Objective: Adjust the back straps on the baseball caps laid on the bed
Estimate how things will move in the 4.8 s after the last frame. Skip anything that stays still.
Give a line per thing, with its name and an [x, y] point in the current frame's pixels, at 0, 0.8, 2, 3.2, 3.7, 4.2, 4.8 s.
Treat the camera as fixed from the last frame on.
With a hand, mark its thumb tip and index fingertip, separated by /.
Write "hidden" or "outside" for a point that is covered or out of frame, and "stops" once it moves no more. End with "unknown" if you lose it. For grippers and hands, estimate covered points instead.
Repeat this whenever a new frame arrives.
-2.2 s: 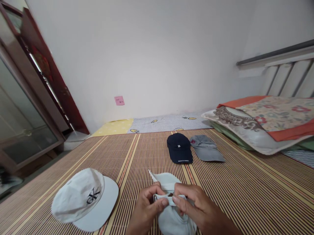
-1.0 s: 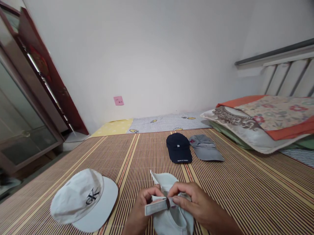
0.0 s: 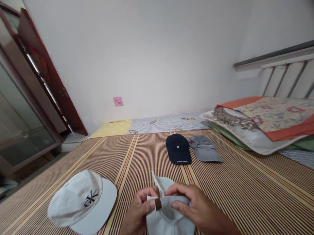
white cap with small dark logo: [169, 211] [169, 211] [163, 206] [167, 198] [164, 199] [183, 194] [194, 184]
left hand: [155, 202]/[155, 207] [155, 201]/[156, 206] [141, 186]/[142, 194] [146, 183]/[146, 174] unknown
right hand: [169, 202]/[166, 201] [169, 202]/[162, 185] [181, 194]/[181, 200] [201, 187]/[182, 159] [189, 177]/[180, 161] [201, 163]/[197, 156] [223, 162]/[220, 155]

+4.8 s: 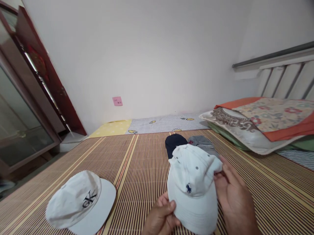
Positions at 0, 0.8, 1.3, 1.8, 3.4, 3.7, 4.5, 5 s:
white cap with small dark logo: [193, 184] [143, 160] [114, 150] [113, 159] stops
navy baseball cap: [175, 142] [175, 142] [175, 142] [175, 142] [168, 153] [158, 153] [166, 176] [166, 181]
left hand: [177, 201]/[181, 193] [138, 177]/[135, 169] [118, 157]/[117, 156] unknown
right hand: [221, 162]/[218, 155] [201, 166]/[199, 164] [202, 166]/[199, 165] [200, 166]/[198, 165] [182, 160]/[183, 163] [175, 174]/[180, 174] unknown

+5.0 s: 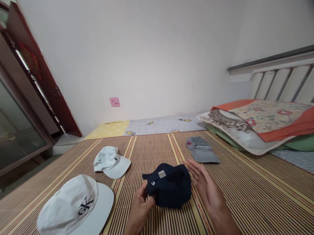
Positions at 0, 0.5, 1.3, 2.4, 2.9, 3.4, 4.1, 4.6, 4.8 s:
navy baseball cap: [169, 186] [177, 208] [181, 209] [173, 215] [174, 215] [174, 212] [176, 201] [186, 197] [196, 198]
left hand: [159, 191]/[157, 182] [161, 194]/[158, 192] [167, 198]/[167, 201] [164, 192]/[162, 199] [163, 192]/[160, 198] [156, 188]/[154, 193] [161, 199]/[161, 189] [168, 210]/[164, 198] [169, 214]/[170, 206]
right hand: [200, 163]/[188, 160] [181, 177]/[184, 188] [182, 184]/[184, 192] [172, 187]/[168, 189] [175, 194]/[175, 202] [181, 184]/[177, 177] [181, 179]/[183, 191] [199, 171]/[198, 178] [217, 165]/[213, 167]

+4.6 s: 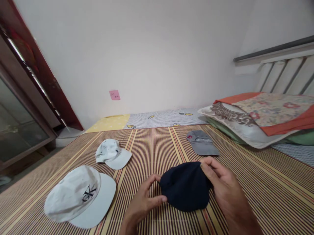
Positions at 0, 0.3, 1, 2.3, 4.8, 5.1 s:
navy baseball cap: [186, 187] [196, 188] [188, 172] [115, 156] stops
gray baseball cap: [202, 143] [202, 143] [202, 143] [202, 143] [184, 178] [171, 176]
left hand: [168, 198]/[164, 187] [168, 202]/[169, 195] [160, 184]/[162, 176] [125, 172]/[122, 167] [170, 179]/[169, 175] [161, 173]/[162, 170]
right hand: [200, 162]/[199, 169] [218, 156]/[214, 159] [213, 159]/[204, 152] [189, 168]/[187, 167] unknown

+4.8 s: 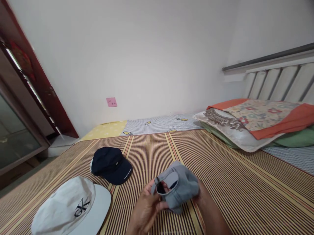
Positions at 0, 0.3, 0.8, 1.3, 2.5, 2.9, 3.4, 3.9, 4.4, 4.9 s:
gray baseball cap: [178, 186] [166, 185] [168, 197] [169, 200] [169, 202] stops
left hand: [165, 187]/[164, 183] [156, 182]/[158, 179] [159, 190]/[158, 197] [160, 189]/[159, 194] [164, 191]/[160, 197] [162, 190]/[159, 198] [162, 192]/[160, 198] [164, 192]/[162, 200] [165, 191]/[162, 200] [167, 195]/[162, 201]

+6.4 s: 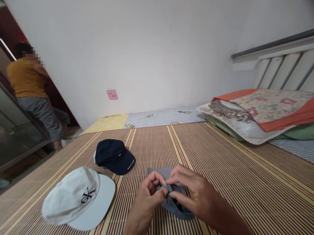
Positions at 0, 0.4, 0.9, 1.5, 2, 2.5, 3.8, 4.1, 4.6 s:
left hand: [169, 188]/[163, 188] [168, 185]/[164, 188] [170, 183]/[164, 184] [172, 188]/[169, 182] [169, 189]/[171, 183] [170, 188]/[169, 180] [169, 188]/[169, 182] [170, 188]/[171, 182] [171, 184]/[169, 179]
right hand: [174, 191]/[167, 190] [176, 196]/[170, 190] [177, 194]/[168, 191] [176, 186]/[171, 184] [176, 186]/[174, 182] [175, 186]/[170, 181] [178, 183]/[175, 185] [179, 185]/[174, 185] [177, 174]/[176, 176]

